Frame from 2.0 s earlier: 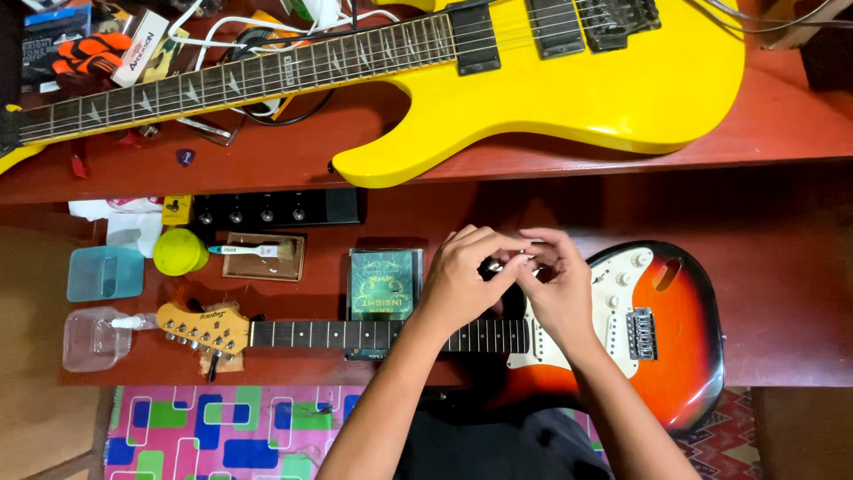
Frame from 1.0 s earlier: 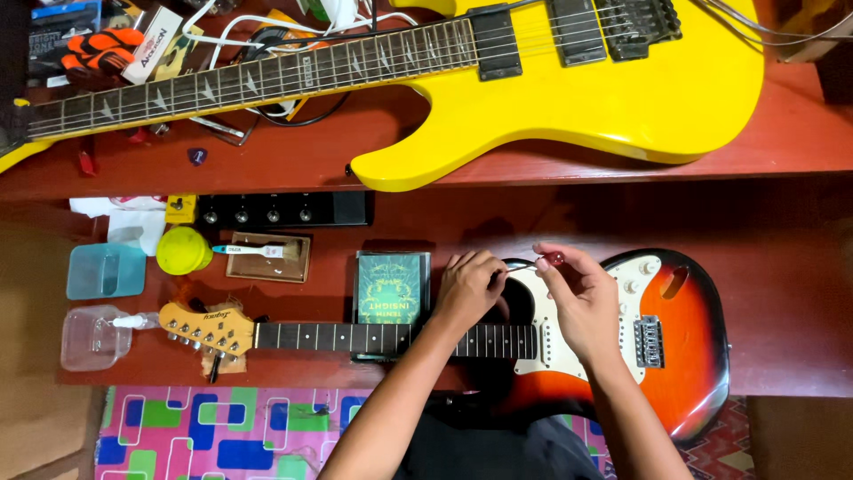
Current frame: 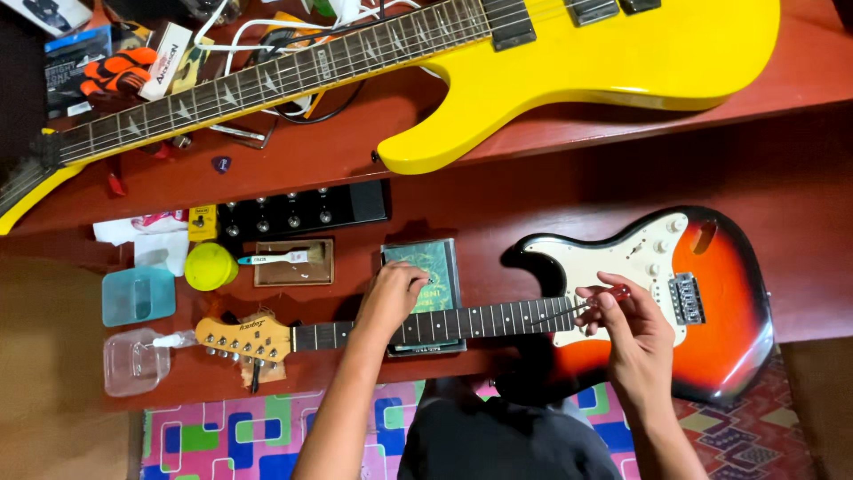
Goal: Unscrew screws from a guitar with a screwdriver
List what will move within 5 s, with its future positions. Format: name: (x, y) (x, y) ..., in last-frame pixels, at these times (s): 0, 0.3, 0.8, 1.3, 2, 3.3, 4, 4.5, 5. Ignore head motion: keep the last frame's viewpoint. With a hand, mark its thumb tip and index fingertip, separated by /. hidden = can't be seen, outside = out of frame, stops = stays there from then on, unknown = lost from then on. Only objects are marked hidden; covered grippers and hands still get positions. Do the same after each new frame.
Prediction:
red-handled screwdriver: (593, 304) (622, 315) (623, 349) (621, 353) (605, 354) (607, 351) (605, 347) (599, 342) (609, 346)
left hand: (425, 282)/(428, 277) (425, 281)/(431, 274) (554, 355)/(555, 347) (561, 352)/(563, 346) (556, 353)/(563, 345) (612, 364)/(625, 335) (619, 362)/(618, 348) (609, 348)/(611, 339) (620, 352)/(622, 342)
right hand: (603, 299)/(599, 278) (638, 312)/(632, 295) (634, 346)/(621, 344) (617, 353)/(608, 350) (605, 359)/(599, 351) (593, 355)/(583, 340) (592, 352)/(597, 337) (592, 346)/(601, 317) (595, 351)/(596, 335)

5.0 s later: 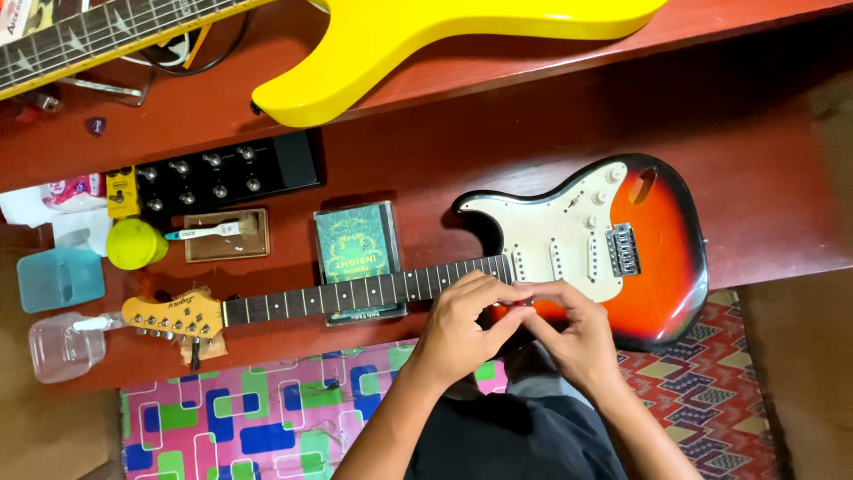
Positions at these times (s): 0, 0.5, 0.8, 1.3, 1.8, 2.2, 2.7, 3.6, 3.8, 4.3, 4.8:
red-handled screwdriver: (524, 303) (525, 306) (527, 297) (516, 313) (513, 305) (516, 301) (531, 301) (528, 307) (518, 314) (530, 304) (546, 293)
left hand: (529, 308)/(530, 298) (531, 316)/(521, 303) (530, 307)/(530, 295) (533, 318)/(512, 307) (531, 317)/(535, 291) (529, 318)/(529, 292) (525, 316)/(526, 304) (532, 323)/(518, 312) (503, 315)/(508, 301) (493, 308)/(493, 306) (470, 305)/(474, 303)
right hand: (515, 309)/(517, 293) (513, 316)/(513, 298) (525, 308)/(522, 288) (512, 318)/(506, 306) (519, 314)/(511, 279) (519, 310)/(517, 286) (525, 315)/(535, 271) (514, 322)/(512, 298) (515, 319)/(505, 303) (511, 309)/(511, 292) (555, 294)/(541, 280)

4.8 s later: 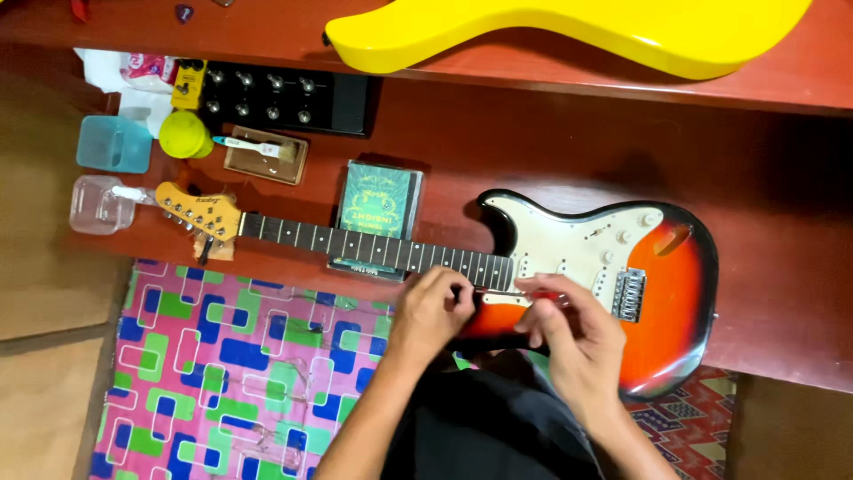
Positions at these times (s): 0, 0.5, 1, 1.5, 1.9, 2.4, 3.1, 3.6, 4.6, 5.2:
red-handled screwdriver: (536, 296) (509, 255) (501, 267) (500, 268) (599, 297) (741, 232) (714, 244) (720, 244) (738, 240) (727, 212)
left hand: (464, 289)/(469, 288) (375, 203)/(381, 210) (372, 207)/(388, 192) (382, 211)/(386, 195) (397, 211)/(395, 202) (488, 302)/(527, 245) (487, 299)/(513, 248) (492, 306)/(516, 253) (653, 236)/(658, 231) (674, 206)/(692, 195)
right hand: (544, 299)/(536, 283) (527, 251)/(534, 232) (510, 266)/(522, 252) (513, 263)/(525, 247) (628, 300)/(619, 289) (732, 232)/(726, 226) (701, 237)/(700, 242) (711, 244)/(709, 244) (727, 232)/(722, 233) (720, 208)/(717, 214)

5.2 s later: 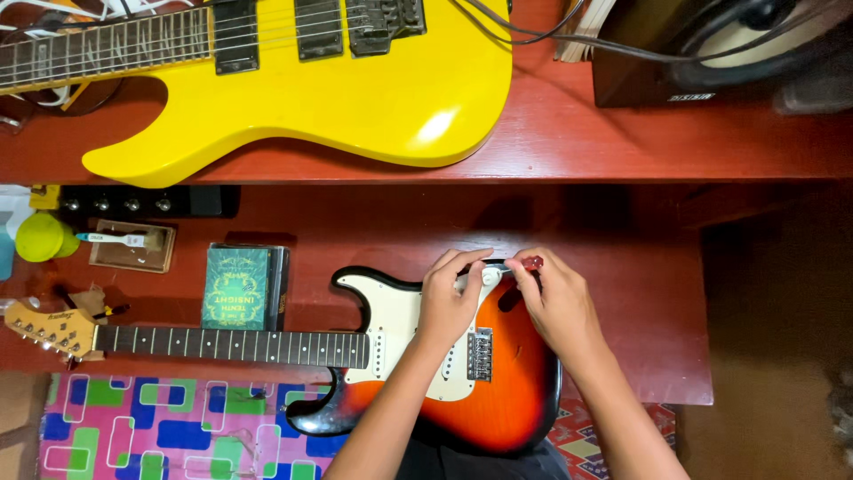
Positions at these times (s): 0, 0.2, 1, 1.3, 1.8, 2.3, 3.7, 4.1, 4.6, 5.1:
red-handled screwdriver: (521, 264) (521, 264) (519, 264) (520, 260) (523, 262) (522, 264) (512, 279) (520, 273) (532, 269) (558, 269)
left hand: (478, 264)/(492, 251) (531, 277)/(551, 267) (529, 274)/(518, 261) (534, 274)/(535, 254) (527, 276)/(530, 259) (531, 275)/(519, 258) (532, 295)/(531, 264) (521, 279)/(508, 255) (495, 276)/(495, 276) (489, 279)/(489, 273)
right hand: (513, 262)/(515, 266) (522, 271)/(519, 269) (515, 281)/(530, 238) (519, 273)/(517, 257) (526, 277)/(535, 240) (508, 281)/(515, 256) (505, 286)/(511, 267) (514, 283)/(516, 269) (520, 271)/(523, 259) (567, 266)/(571, 243)

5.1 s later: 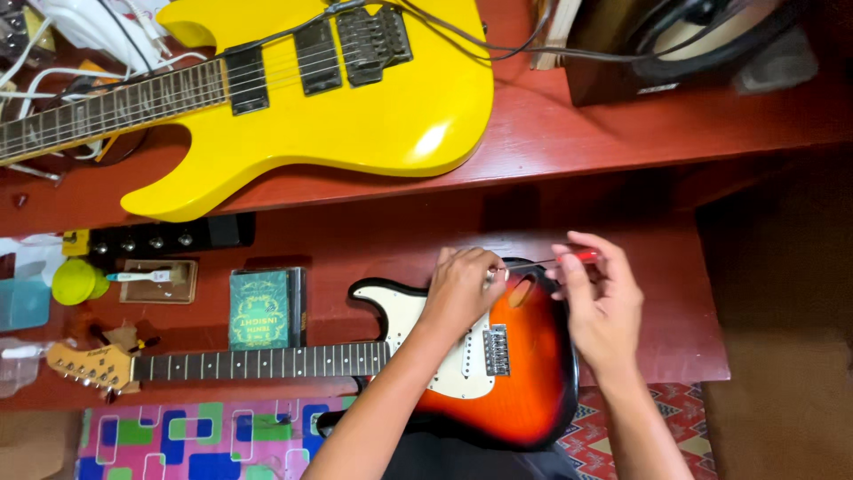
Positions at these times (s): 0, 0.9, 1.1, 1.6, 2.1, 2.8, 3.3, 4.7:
red-handled screwdriver: (562, 260) (391, 370) (386, 377) (408, 390) (499, 432) (500, 431) (479, 416) (478, 414)
left hand: (500, 278)/(500, 272) (254, 307)/(251, 324) (264, 307)/(273, 301) (246, 310)/(260, 294) (422, 400)/(421, 402) (457, 403)/(457, 402) (463, 430)/(477, 415) (476, 431)/(476, 420)
right hand: (571, 257)/(572, 235) (400, 369)/(415, 351) (392, 376)/(409, 358) (428, 395)/(441, 376) (498, 430)/(504, 423) (497, 431)/(498, 423) (474, 407)/(476, 405) (484, 415)/(489, 389)

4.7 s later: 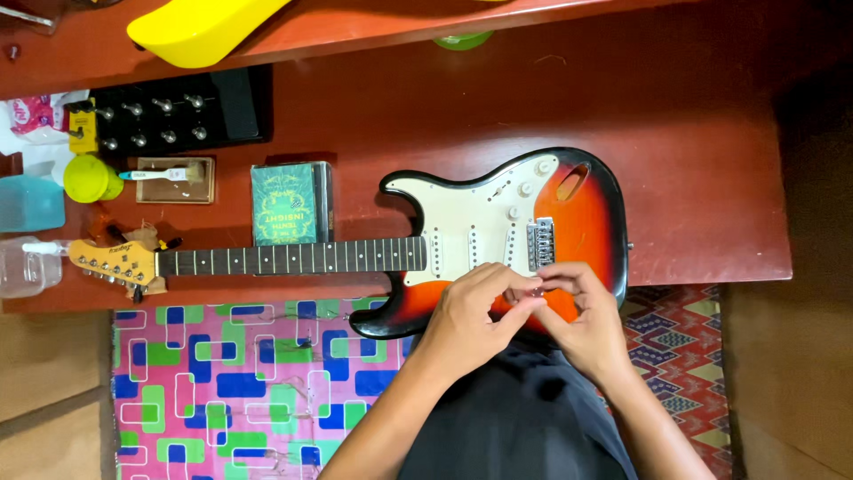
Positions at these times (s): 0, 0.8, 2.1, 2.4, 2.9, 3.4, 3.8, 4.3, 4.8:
red-handled screwdriver: (533, 292) (531, 282) (534, 284) (531, 292) (532, 282) (542, 313) (529, 310) (444, 248) (285, 235)
left hand: (535, 301)/(537, 290) (533, 297)/(539, 281) (524, 293)/(535, 283) (541, 300)/(549, 290) (551, 292)/(535, 275) (500, 296)/(501, 290) (496, 291)/(495, 295) (332, 239)/(337, 235) (282, 203)/(285, 200)
right hand: (535, 299)/(541, 272) (528, 295)/(538, 261) (525, 297)/(532, 258) (518, 295)/(518, 285) (529, 288)/(531, 272) (532, 318)/(535, 322) (521, 319)/(519, 300) (437, 258)/(434, 253) (271, 247)/(285, 242)

